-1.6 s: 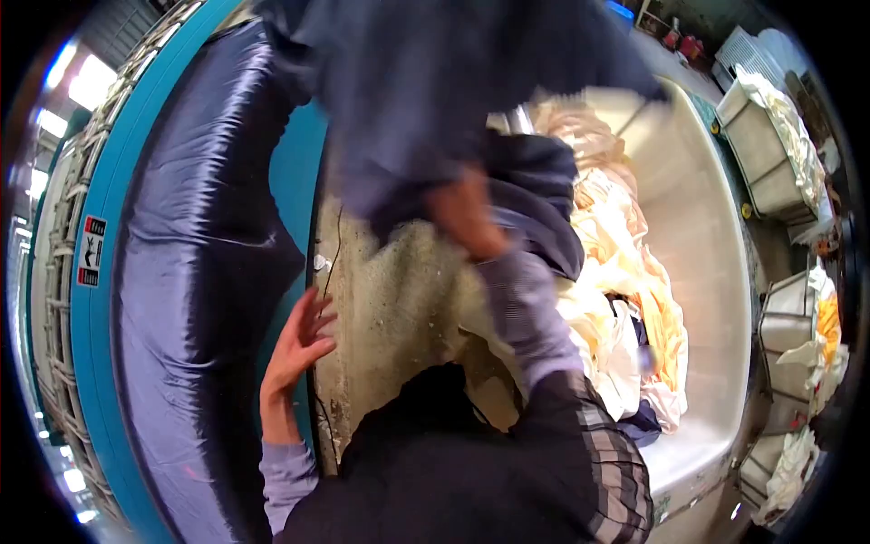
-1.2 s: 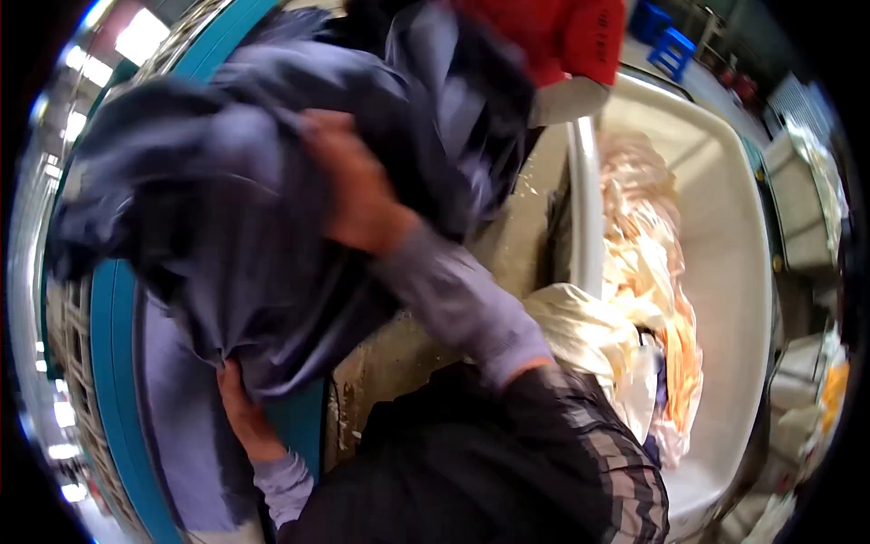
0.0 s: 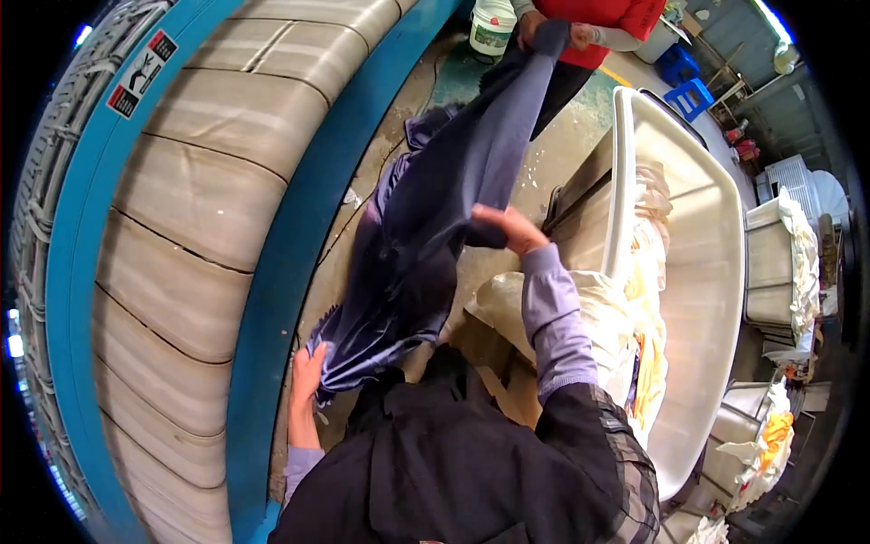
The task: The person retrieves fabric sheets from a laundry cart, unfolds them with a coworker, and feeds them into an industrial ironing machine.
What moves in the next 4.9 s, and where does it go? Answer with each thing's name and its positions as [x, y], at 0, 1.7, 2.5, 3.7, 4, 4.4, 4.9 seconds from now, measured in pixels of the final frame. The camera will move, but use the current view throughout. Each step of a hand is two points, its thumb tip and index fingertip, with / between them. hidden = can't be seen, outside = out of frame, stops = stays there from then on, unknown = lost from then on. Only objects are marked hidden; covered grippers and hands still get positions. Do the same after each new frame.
navy blue sheet: [428, 218] [218, 345] [172, 398] [235, 400] [572, 168] stops
off-white patterned sheet: hidden hidden hidden hidden [631, 192] [631, 192] [598, 130]
left hand: [325, 348]/[328, 352] [248, 466]/[242, 459] [288, 438]/[291, 437] [191, 537]/[190, 536] [346, 395]/[348, 369] [374, 285]/[370, 254] [448, 253]/[442, 218]
right hand: [477, 211]/[471, 210] [175, 263]/[163, 232] [164, 427]/[142, 408] [343, 440]/[340, 431] [507, 360]/[506, 349] [624, 258]/[662, 250] [589, 159]/[599, 128]

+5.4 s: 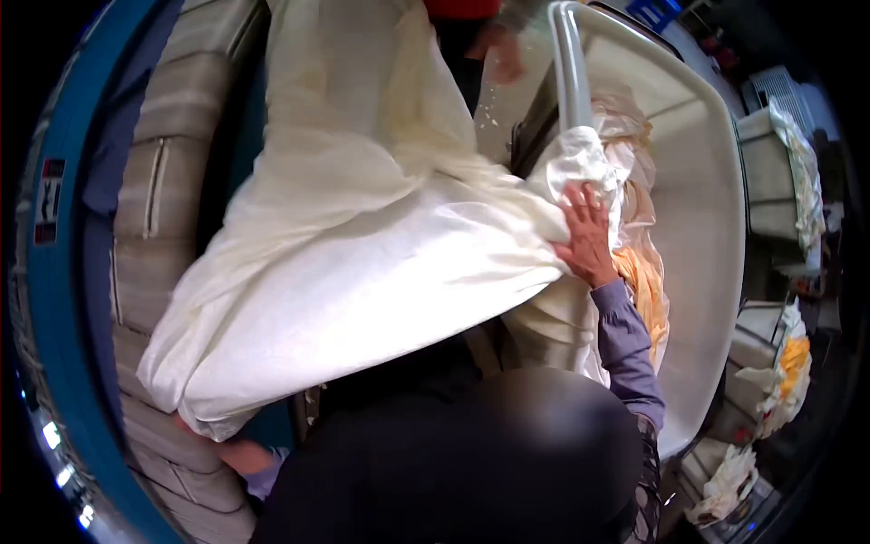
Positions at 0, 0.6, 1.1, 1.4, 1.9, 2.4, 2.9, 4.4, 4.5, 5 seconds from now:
off-white patterned sheet: [367, 231] [204, 297] [321, 238] [364, 226] [402, 181] [347, 211] [397, 180] [302, 240] [281, 298] [248, 434]
left hand: [201, 391]/[192, 362] [171, 383]/[167, 365] [169, 417]/[172, 389] [375, 413]/[357, 402] [358, 413]/[348, 397] [353, 335]/[344, 294] [347, 223]/[355, 218] [335, 410]/[336, 399] [328, 424]/[327, 413] outside/[289, 542]
right hand: [548, 236]/[562, 192] [139, 442]/[152, 448] [503, 255]/[503, 251] [455, 217]/[438, 231] [454, 98]/[446, 94] [449, 345]/[459, 328] [462, 365]/[461, 347] [223, 523]/[208, 513] outside outside

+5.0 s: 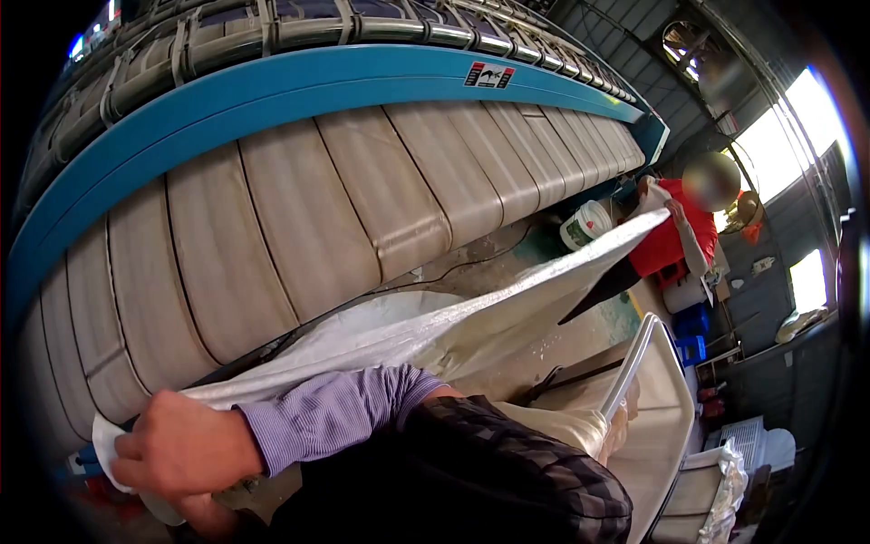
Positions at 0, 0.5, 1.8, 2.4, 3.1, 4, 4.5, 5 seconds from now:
off-white patterned sheet: [435, 333] [335, 275] [278, 278] [284, 271] [641, 293] [641, 293] hidden hidden
pinkish white sheet: hidden hidden hidden hidden [666, 353] [589, 278] [572, 317] [625, 329]
left hand: [176, 457]/[170, 441] [63, 280]/[62, 279] [221, 429]/[221, 424] [148, 408]/[140, 401] [708, 390]/[700, 405] [495, 275]/[494, 268] [501, 281]/[492, 288] [564, 334]/[560, 300]
right hand: [162, 485]/[149, 463] [167, 421]/[128, 364] [338, 429]/[333, 418] [394, 405]/[393, 396] [581, 364]/[584, 356] [575, 204]/[544, 185] [540, 361]/[531, 359] [621, 365]/[615, 359]

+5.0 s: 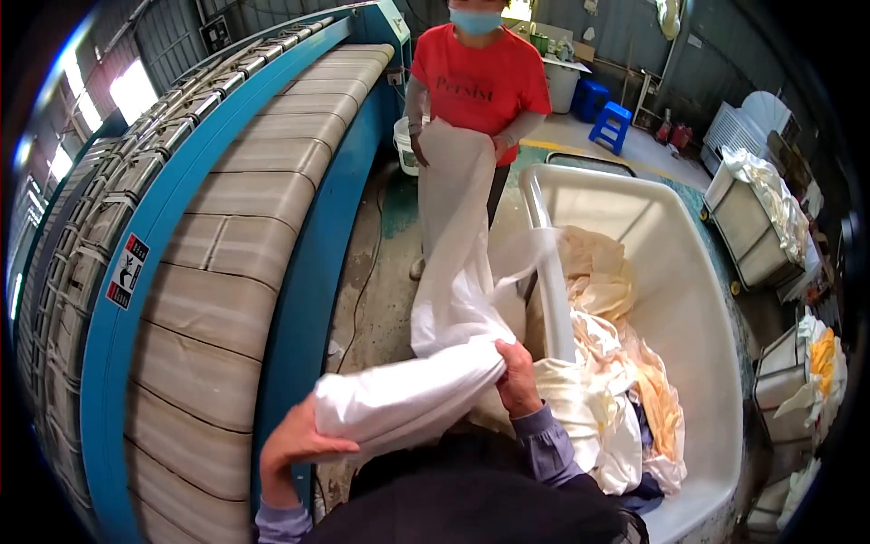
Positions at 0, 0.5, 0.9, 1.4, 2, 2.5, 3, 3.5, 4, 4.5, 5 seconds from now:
pinkish white sheet: [455, 306] [392, 328] [345, 414] [388, 445] outside [268, 536] outside outside [234, 507] stops
pale yellow satin sheet: [564, 401] [564, 401] [564, 401] [564, 401] [564, 401] [564, 401] [564, 401] [564, 401] [564, 401] [543, 410] [560, 396]
left hand: [354, 446]/[335, 397] [250, 524]/[239, 509] [264, 515]/[254, 503] [332, 543]/[318, 539] unknown
right hand: [497, 343]/[486, 339] [368, 420]/[367, 422] [436, 408]/[442, 399] [399, 539]/[403, 529] outside/[168, 539] outside unknown

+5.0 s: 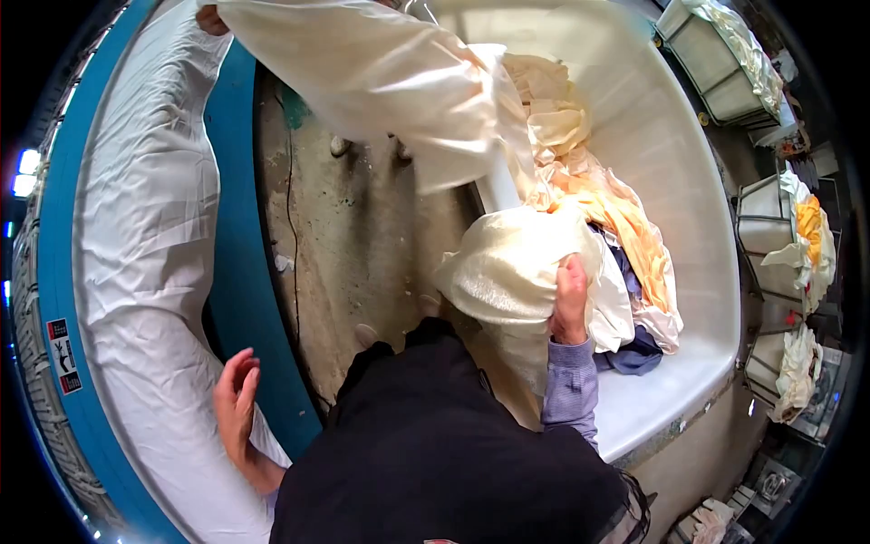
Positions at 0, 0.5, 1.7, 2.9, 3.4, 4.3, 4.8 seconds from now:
ivory satin sheet: [401, 88] [401, 88] [328, 194] [356, 182] [308, 240] [276, 491] [258, 487]
pale yellow satin sheet: [517, 269] [492, 282] stops
left hand: [257, 371]/[251, 352] [256, 380]/[246, 363] [295, 257]/[327, 252] [251, 299]/[256, 290] [239, 353]/[231, 345] outside outside
right hand: [561, 267]/[555, 258] [517, 134]/[568, 97] [317, 320]/[324, 308] [449, 167]/[431, 158] [291, 257]/[283, 228] outside outside

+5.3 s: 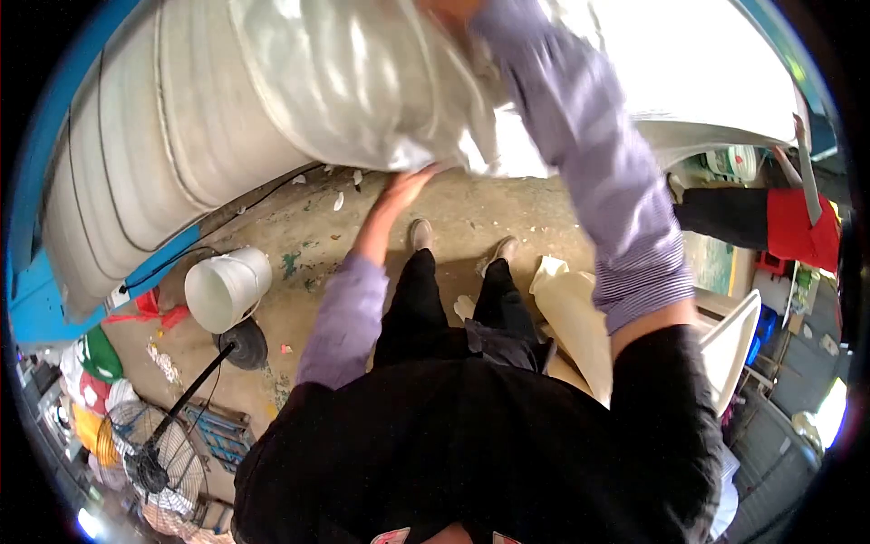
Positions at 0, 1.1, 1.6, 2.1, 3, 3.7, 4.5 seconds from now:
pale yellow satin sheet: [578, 320] [596, 342] [739, 320] [688, 230] [674, 222] [717, 167] [608, 219]

